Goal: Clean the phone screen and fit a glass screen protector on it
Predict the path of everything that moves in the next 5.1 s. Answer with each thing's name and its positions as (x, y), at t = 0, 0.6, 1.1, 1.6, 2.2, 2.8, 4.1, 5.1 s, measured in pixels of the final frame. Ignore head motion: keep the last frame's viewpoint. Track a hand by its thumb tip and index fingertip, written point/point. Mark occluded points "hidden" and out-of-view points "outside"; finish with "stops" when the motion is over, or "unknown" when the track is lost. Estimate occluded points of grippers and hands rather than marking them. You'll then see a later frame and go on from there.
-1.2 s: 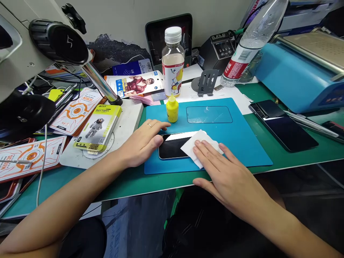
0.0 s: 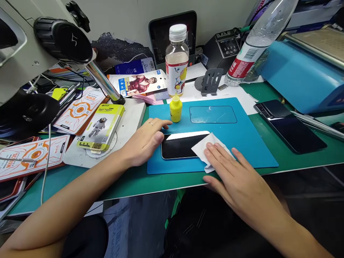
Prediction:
white cleaning wipe: (209, 148) (215, 149) (237, 141) (229, 140) stops
black-edged glass screen protector: (213, 115) (213, 115) (213, 115) (213, 115) (213, 115) (213, 115) (212, 114) (225, 110)
left hand: (163, 133)/(174, 125) (165, 133)/(175, 127) (180, 167)/(181, 134) (175, 158)/(178, 133) (173, 156)/(177, 133) (174, 154)/(175, 127) (183, 145)/(179, 121) (197, 147)/(199, 113)
right hand: (206, 175)/(203, 149) (228, 157)/(220, 149) (242, 152)/(234, 141) (239, 168)/(227, 164) (202, 152)/(202, 124) (201, 150)/(196, 123) (205, 127)/(197, 110) (273, 125)/(246, 70)

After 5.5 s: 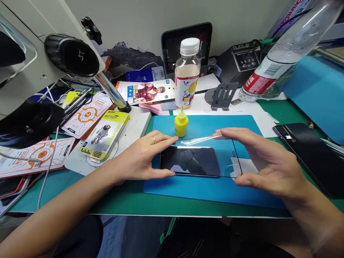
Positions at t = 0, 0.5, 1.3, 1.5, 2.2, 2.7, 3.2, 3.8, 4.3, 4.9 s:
black-edged glass screen protector: (201, 156) (194, 162) (192, 162) (191, 162) stops
left hand: (174, 172)/(183, 140) (174, 175)/(175, 145) stops
right hand: (233, 177)/(224, 131) (222, 177)/(210, 141) (215, 177)/(205, 143) stops

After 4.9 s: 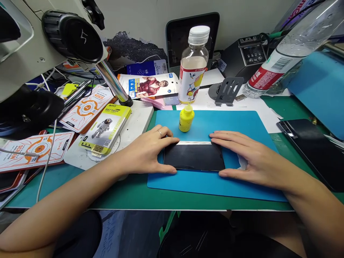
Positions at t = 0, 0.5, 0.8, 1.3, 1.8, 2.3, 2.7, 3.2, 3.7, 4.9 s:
left hand: (177, 171)/(180, 141) (161, 153)/(178, 138) (164, 156)/(178, 139) (163, 156)/(172, 144) (164, 157)/(172, 145) (167, 159)/(173, 145) (167, 160)/(173, 144) (168, 161)/(174, 144) (168, 161)/(174, 145) (176, 169)/(179, 143)

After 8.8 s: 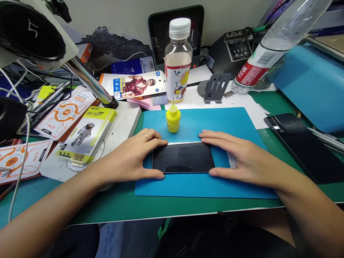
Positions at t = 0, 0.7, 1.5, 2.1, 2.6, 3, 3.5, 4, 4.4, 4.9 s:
left hand: (165, 175)/(169, 144) (165, 174)/(169, 144) (165, 178)/(169, 142) (163, 180)/(170, 140) (163, 180)/(167, 126) (162, 176)/(162, 141) (162, 177)/(157, 147) (163, 177)/(158, 147) (165, 180)/(159, 143) (166, 187)/(156, 144)
right hand: (210, 169)/(199, 139) (210, 169)/(199, 140) (210, 168)/(198, 139) (211, 172)/(200, 138) (211, 172)/(201, 135) (210, 173)/(201, 134) (211, 174)/(200, 137) stops

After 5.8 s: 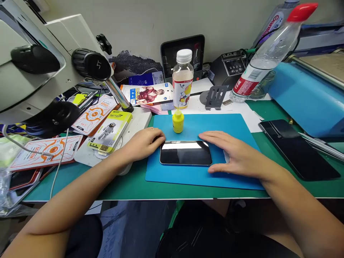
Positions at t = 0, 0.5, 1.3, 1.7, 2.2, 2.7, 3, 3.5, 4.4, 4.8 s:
white cleaning wipe: (227, 157) (227, 157) (227, 157) (234, 161) (225, 140) (187, 158) (181, 155) (206, 151) (205, 147) (208, 146)
left hand: (165, 137)/(164, 142) (184, 171)/(174, 144) (188, 178)/(174, 148) (180, 164)/(170, 150) (169, 146)/(163, 147) (162, 153)/(155, 151) (163, 153)/(156, 151) (178, 162)/(169, 148) (177, 167)/(181, 142) (178, 167)/(181, 143)
right hand: (207, 170)/(197, 136) (204, 169)/(195, 138) (214, 148)/(208, 135) (234, 167)/(231, 160) (229, 145)/(223, 144) (170, 192)/(176, 162) (162, 191)/(172, 158) (183, 184)/(198, 154) (183, 180)/(197, 147) (183, 180)/(199, 146)

